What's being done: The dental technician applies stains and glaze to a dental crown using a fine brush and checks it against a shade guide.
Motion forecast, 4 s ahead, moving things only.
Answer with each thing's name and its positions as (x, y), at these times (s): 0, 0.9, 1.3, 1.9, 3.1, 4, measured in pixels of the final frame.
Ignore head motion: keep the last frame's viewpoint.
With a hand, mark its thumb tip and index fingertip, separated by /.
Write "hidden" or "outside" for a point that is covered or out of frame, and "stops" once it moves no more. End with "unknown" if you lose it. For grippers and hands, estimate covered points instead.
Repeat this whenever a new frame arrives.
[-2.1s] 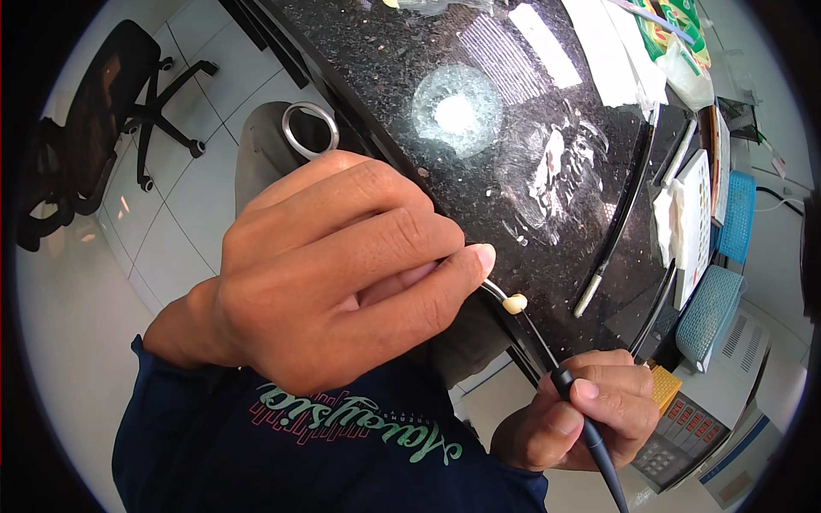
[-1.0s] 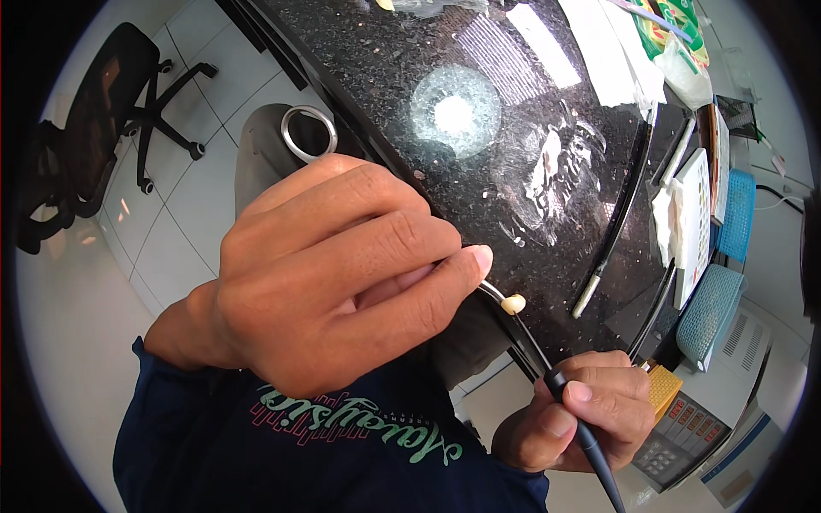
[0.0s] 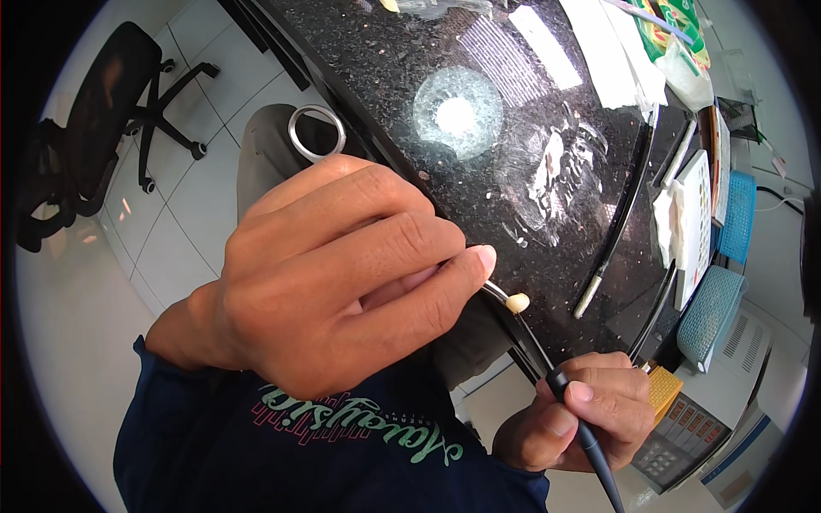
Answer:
ivory dental crown: (517, 303) (518, 300) (514, 298) (488, 281) (514, 287) (517, 291)
steel locking forceps: (400, 237) (402, 235) (399, 234) (462, 332) (487, 347) (491, 349)
fine brush with dark blue handle: (575, 414) (577, 415) (572, 416) (633, 427) (577, 429) (575, 425)
left hand: (442, 283)/(488, 248) (442, 278)/(491, 249) (441, 278)/(483, 252) (476, 314)/(478, 296) (500, 337)/(494, 304) (501, 335)/(491, 306)
right hand: (556, 406)/(582, 388) (553, 405)/(581, 393) (546, 401)/(574, 388) (623, 430)/(643, 398) (565, 418)/(594, 408) (550, 414)/(580, 398)

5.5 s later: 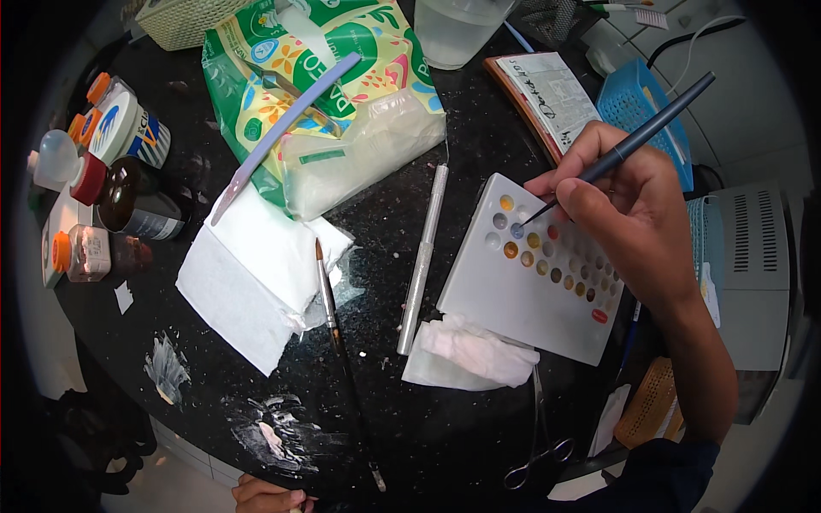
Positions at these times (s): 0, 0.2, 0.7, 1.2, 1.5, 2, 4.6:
ivory dental crown: hidden hidden hidden hidden (319, 494) (342, 499) (344, 503)
fine brush with dark blue handle: (622, 149) (624, 136) (624, 143) (637, 141) (727, 353) outside outside
left hand: (307, 477)/(301, 478) (311, 476)/(304, 476) (311, 481)/(305, 480) (304, 500)/(299, 499) (316, 488)/(307, 484) (310, 486)/(306, 487) (315, 491)/(312, 488)
right hand: (569, 180)/(567, 188) (563, 180)/(570, 187) (562, 187)/(570, 193) (586, 178)/(584, 184) (708, 316)/(686, 279) outside outside

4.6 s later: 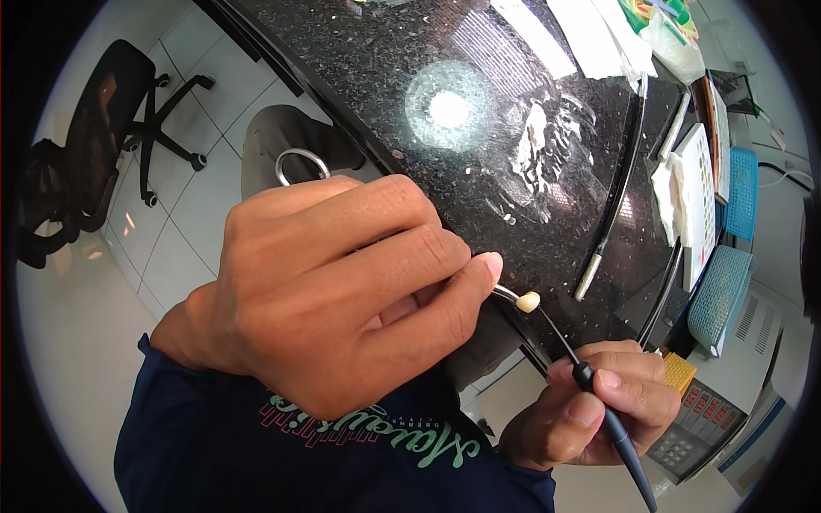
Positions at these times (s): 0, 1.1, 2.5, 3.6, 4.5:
ivory dental crown: (527, 301) (529, 302) (520, 289) (650, 413) (644, 403)
steel locking forceps: (408, 250) (411, 250) (411, 248) (587, 465) (607, 444)
fine brush with dark blue handle: (603, 408) (599, 410) (655, 430) (659, 304) (659, 304)
left hand: (440, 286)/(491, 258) (446, 285)/(494, 261) (440, 268)/(481, 260) (619, 448)/(622, 429) (594, 458)/(620, 439)
right hand: (585, 401)/(616, 375) (585, 402)/(610, 379) (631, 441)/(648, 400) (566, 473)/(566, 457) (632, 416)/(647, 411)

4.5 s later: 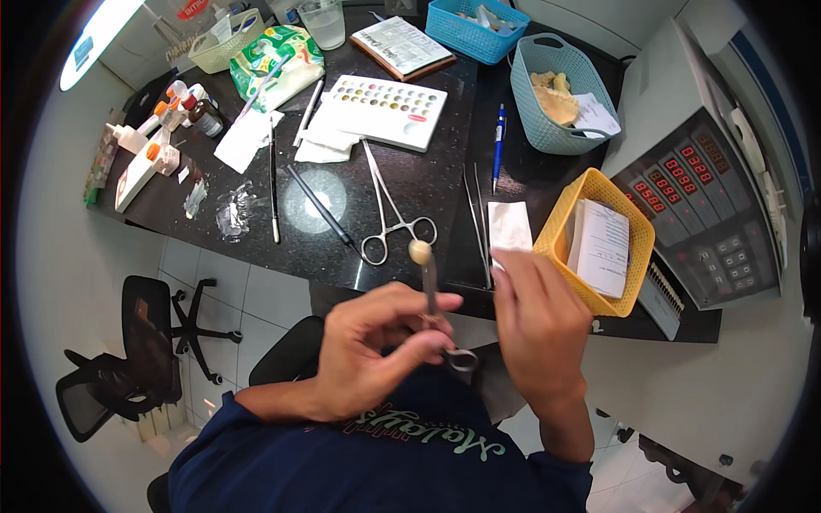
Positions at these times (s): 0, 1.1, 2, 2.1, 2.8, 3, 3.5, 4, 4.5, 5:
ivory dental crown: (419, 251) (555, 215) (555, 261) (555, 261) (562, 280) (558, 285) (696, 208) (762, 155) stops
steel locking forceps: (434, 314) (473, 267) (468, 293) (467, 294) (472, 310) (467, 322) (478, 309) stops
steel tweezers: (478, 224) (688, 272) (658, 281) (658, 282) (651, 293) (642, 295) (788, 210) (785, 205) (784, 203) (786, 214)
left hand: (442, 338)/(456, 301) (470, 258)/(482, 260) (464, 292)/(478, 283) (464, 293)/(477, 284) (454, 318)/(467, 311) (448, 333)/(457, 323) (458, 324)/(463, 314) stops
right hand: (513, 276)/(514, 257) (692, 294)/(693, 263) (678, 312)/(675, 267) (678, 313)/(674, 269) (671, 313)/(664, 279) (660, 312)/(652, 280) (782, 258)/(783, 238) (790, 224)/(790, 212) (787, 222)/(787, 210) (790, 235)/(790, 222)

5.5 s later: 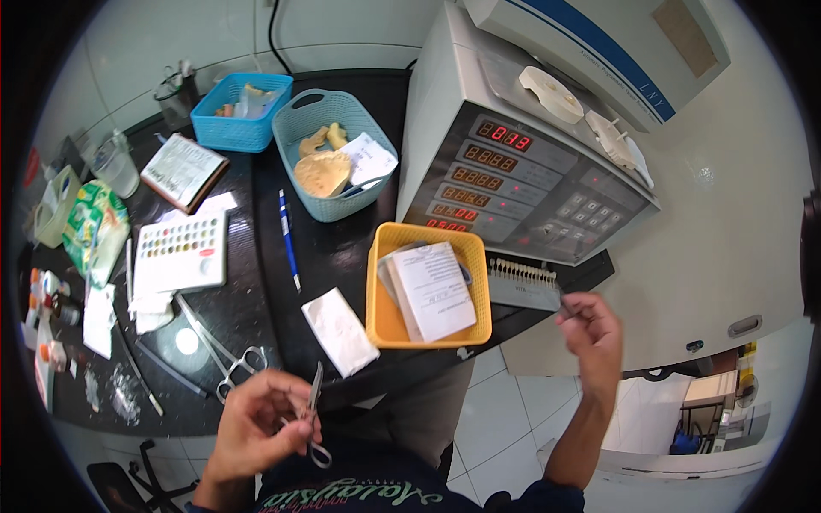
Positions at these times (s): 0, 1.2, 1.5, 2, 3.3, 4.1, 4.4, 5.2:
steel locking forceps: (312, 410) (313, 473) (242, 472) (212, 452) hidden hidden hidden hidden
fine brush with dark blue handle: (173, 373) (173, 373) (171, 379) (219, 308) (704, 260) (638, 159) (634, 148) (641, 161)
steel tweezers: (562, 298) hidden hidden hidden (509, 276) stops
left hand: (307, 426)/(305, 400) (311, 482)/(309, 464) (243, 477)/(236, 463) (206, 457)/(204, 441) (236, 430)/(224, 414) (222, 444)/(220, 438) (234, 439)/(243, 455) (225, 450)/(246, 455)
right hand: (567, 314)/(566, 296) (357, 326)/(336, 312) (200, 393)/(186, 379) (219, 371)/(219, 349) (699, 270)/(707, 262) (652, 179)/(660, 168) (645, 165)/(653, 156) (653, 174)/(658, 165)

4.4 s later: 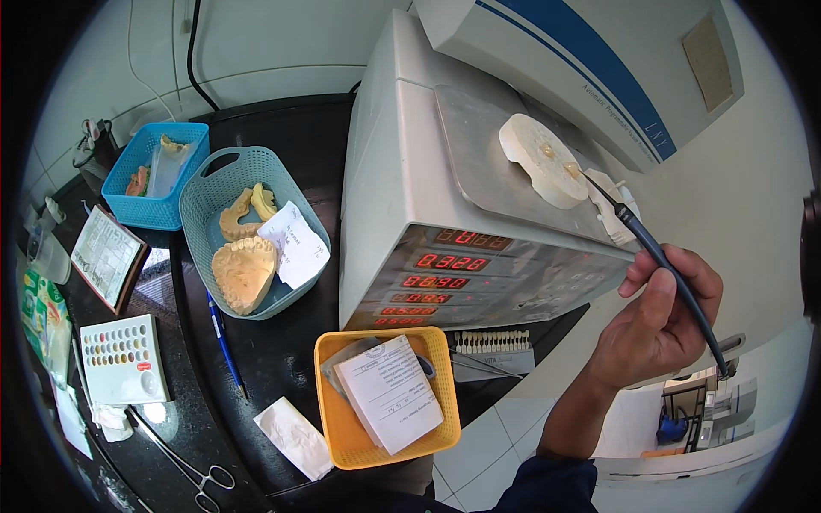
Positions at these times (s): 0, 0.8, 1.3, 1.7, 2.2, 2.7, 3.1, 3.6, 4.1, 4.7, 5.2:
fine brush with dark blue handle: (665, 263) (668, 275) (613, 422) (386, 485) (393, 499) (317, 444) (322, 505) (331, 504) (370, 495) (326, 486) (315, 456)
folded white tissue: (294, 437) (294, 437) (294, 437) (294, 437) (294, 437) (285, 449) outside outside outside outside (269, 481)
left hand: outside outside outside/(233, 510) outside outside outside outside outside outside outside outside
right hand: (667, 267)/(675, 249) (672, 275)/(677, 257) (651, 416)/(650, 370) (369, 486)/(363, 480) (366, 501)/(352, 498) (306, 457)/(297, 457) outside outside (322, 512)/(350, 509) outside/(323, 512) (282, 470)/(272, 457)

